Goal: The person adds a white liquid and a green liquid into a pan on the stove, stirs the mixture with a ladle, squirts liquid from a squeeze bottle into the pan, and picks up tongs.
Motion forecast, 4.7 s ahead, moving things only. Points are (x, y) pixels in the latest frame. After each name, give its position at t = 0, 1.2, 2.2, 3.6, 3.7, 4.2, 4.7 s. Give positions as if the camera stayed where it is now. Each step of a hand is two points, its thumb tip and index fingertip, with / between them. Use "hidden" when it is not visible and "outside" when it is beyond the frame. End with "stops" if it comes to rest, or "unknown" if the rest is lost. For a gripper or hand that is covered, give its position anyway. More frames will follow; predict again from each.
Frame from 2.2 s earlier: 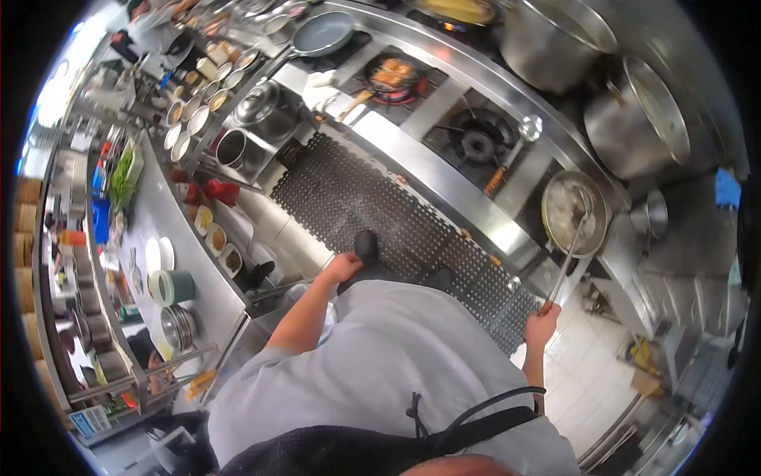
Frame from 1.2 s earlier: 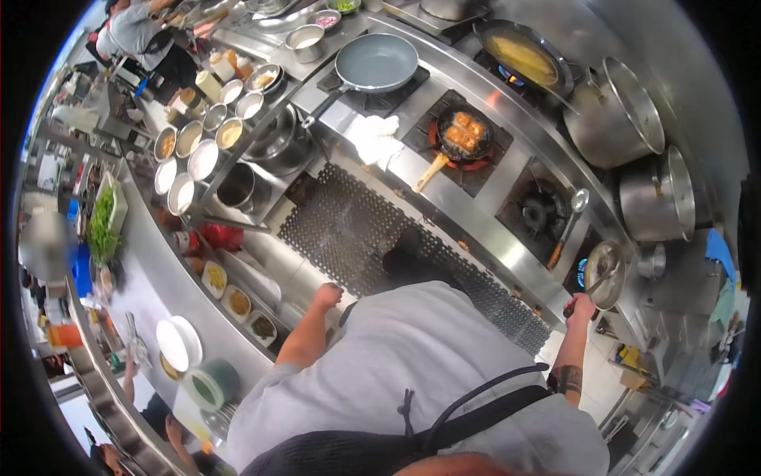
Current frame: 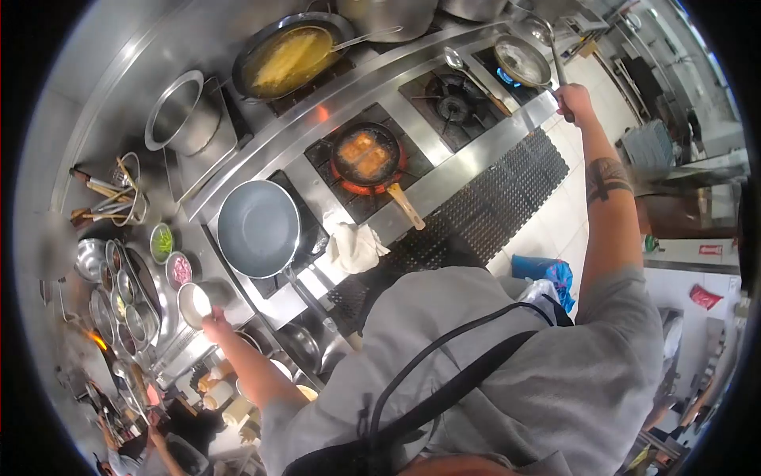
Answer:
long steel ladle with wooden grip: (556, 62) (574, 84) (575, 75) (585, 58) (579, 57) (581, 63) (577, 42)
small steel bowl of white liquid: (200, 305) (527, 130) (535, 112) stops
left hand: (215, 312)/(212, 317) (538, 135)/(537, 136) (568, 183)/(566, 185) (590, 186)/(587, 187) stops
right hand: (557, 89)/(559, 94) (591, 130)/(593, 129) (591, 95)/(587, 93) (597, 66)/(590, 66) (596, 69)/(586, 64) (594, 70)/(588, 70) (600, 65)/(587, 53)

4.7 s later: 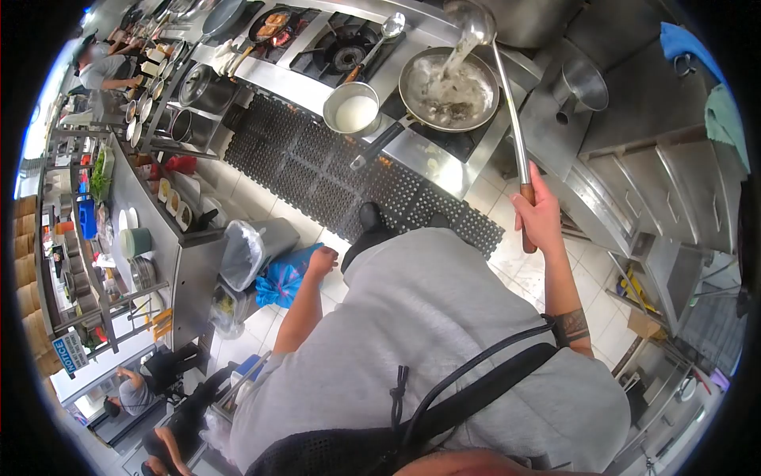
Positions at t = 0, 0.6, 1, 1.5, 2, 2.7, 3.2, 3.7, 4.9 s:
long steel ladle with wooden grip: (514, 117) (486, 152) (469, 144) (392, 148) (356, 156) (356, 156) (357, 154) (354, 153) (360, 147)
small steel bowl of white liquid: (352, 109) (352, 109) (352, 109) (352, 109) (352, 108) (348, 111) (350, 108) (350, 107) (334, 106)
left hand: (336, 254)/(337, 254) (332, 260)/(336, 261) (319, 250)/(322, 245) (318, 159)/(322, 164) (344, 123)/(348, 125) (339, 129)/(346, 135) (338, 127)/(344, 134) (344, 129)/(347, 136) (320, 125)/(327, 123)
right hand: (514, 197)/(524, 163) (494, 212)/(499, 207) (461, 208)/(468, 206) (389, 213)/(393, 209) (369, 214)/(379, 185) (370, 209)/(385, 181) (372, 207)/(384, 178) (371, 208)/(383, 179) (372, 222)/(389, 190)

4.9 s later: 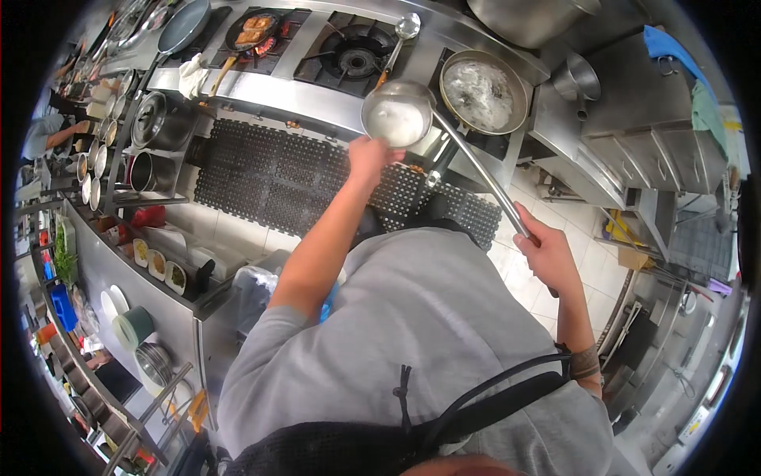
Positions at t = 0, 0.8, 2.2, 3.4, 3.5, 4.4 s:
long steel ladle with wooden grip: (479, 167) (448, 157) (445, 148) (435, 145) (430, 141) (405, 139)
small steel bowl of white liquid: (396, 118) (359, 122) (347, 98) (325, 106) (333, 104) (318, 112)
left hand: (384, 141)/(387, 138) (346, 149)/(350, 145) (339, 131)/(339, 126) (321, 134)/(321, 129) (324, 132)/(326, 129) (311, 140)/(314, 133)
right hand: (518, 240)/(519, 207) (496, 236)/(495, 201) (496, 231)/(490, 193) (486, 231)/(480, 192) (483, 228)/(477, 189) (473, 229)/(467, 190)

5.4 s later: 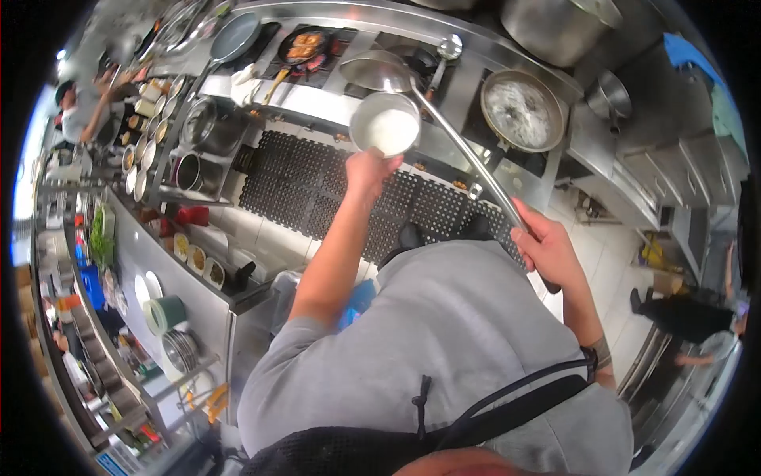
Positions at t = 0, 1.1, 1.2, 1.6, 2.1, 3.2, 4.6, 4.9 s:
long steel ladle with wooden grip: (464, 148) (507, 162) (514, 159) (553, 145) (545, 133) (537, 139) stops
small steel bowl of white liquid: (385, 125) (403, 144) (421, 148) (445, 139) stops
left hand: (377, 154)/(381, 150) (402, 168)/(405, 165) (414, 170)/(416, 167) (445, 162)/(444, 161) (396, 305)/(394, 314) (318, 287)/(321, 291) (246, 250)/(251, 255) (253, 253)/(257, 257)
right hand: (515, 236)/(512, 200) (546, 236)/(542, 205) (555, 230)/(551, 200) (582, 202)/(576, 181) (563, 191)/(568, 171) (321, 152)/(321, 138) (278, 136)/(284, 140) (295, 171)/(302, 168)

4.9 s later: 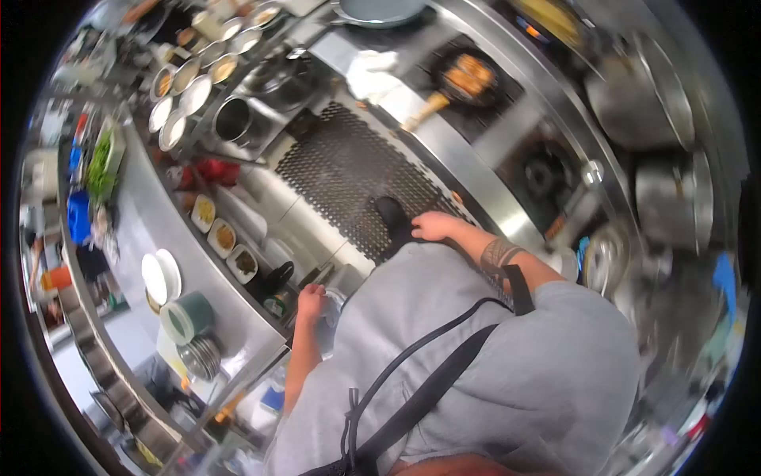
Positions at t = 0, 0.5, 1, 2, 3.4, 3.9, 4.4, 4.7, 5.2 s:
long steel ladle with wooden grip: (606, 271) (606, 271) (606, 271) (591, 292) (611, 305) stops
left hand: (323, 287)/(325, 290) (369, 304)/(372, 307) (429, 292)/(428, 294) (435, 337)/(430, 342) (406, 323)/(404, 317) (463, 335)/(457, 335) (460, 350)/(452, 351) (463, 346)/(457, 344) (470, 339)/(464, 340)
right hand: (414, 232)/(415, 224) (533, 328)/(535, 314) (588, 339)/(601, 333) (575, 332)/(572, 335) (589, 341)/(586, 348) (600, 336)/(599, 342) stops

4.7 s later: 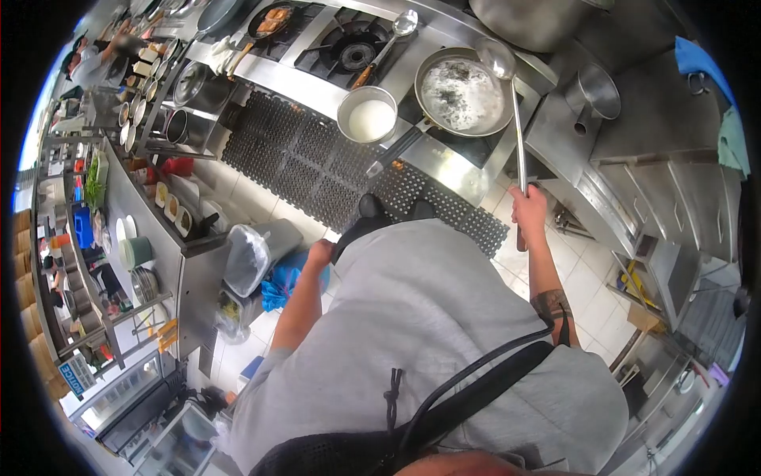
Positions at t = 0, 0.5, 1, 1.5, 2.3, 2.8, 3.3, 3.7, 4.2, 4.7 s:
long steel ladle with wooden grip: (520, 140) (516, 142) (495, 131) (475, 132) (486, 140) (517, 134) (507, 117) (507, 119) (503, 128) (479, 143)
small steel bowl of white liquid: (367, 115) (367, 115) (367, 115) (366, 114) (351, 134) (341, 141) (318, 179) (311, 157) (329, 104) (332, 83)
left hand: (335, 247)/(331, 247) (330, 233)/(329, 237) (310, 187)/(332, 185) (351, 128)/(351, 128) (330, 146)/(336, 136) (326, 162)/(326, 152) (316, 204)/(311, 195) (308, 182)/(306, 172) (311, 127)/(315, 116) (313, 102)/(317, 95)
right hand: (512, 187)/(518, 199) (509, 192)/(513, 202) (486, 188)/(490, 200) (454, 191)/(455, 203) (464, 189)/(463, 201) (506, 190)/(509, 201) (508, 174)/(516, 185) (507, 172)/(512, 183) (488, 183)/(491, 196) (453, 196)/(451, 211)

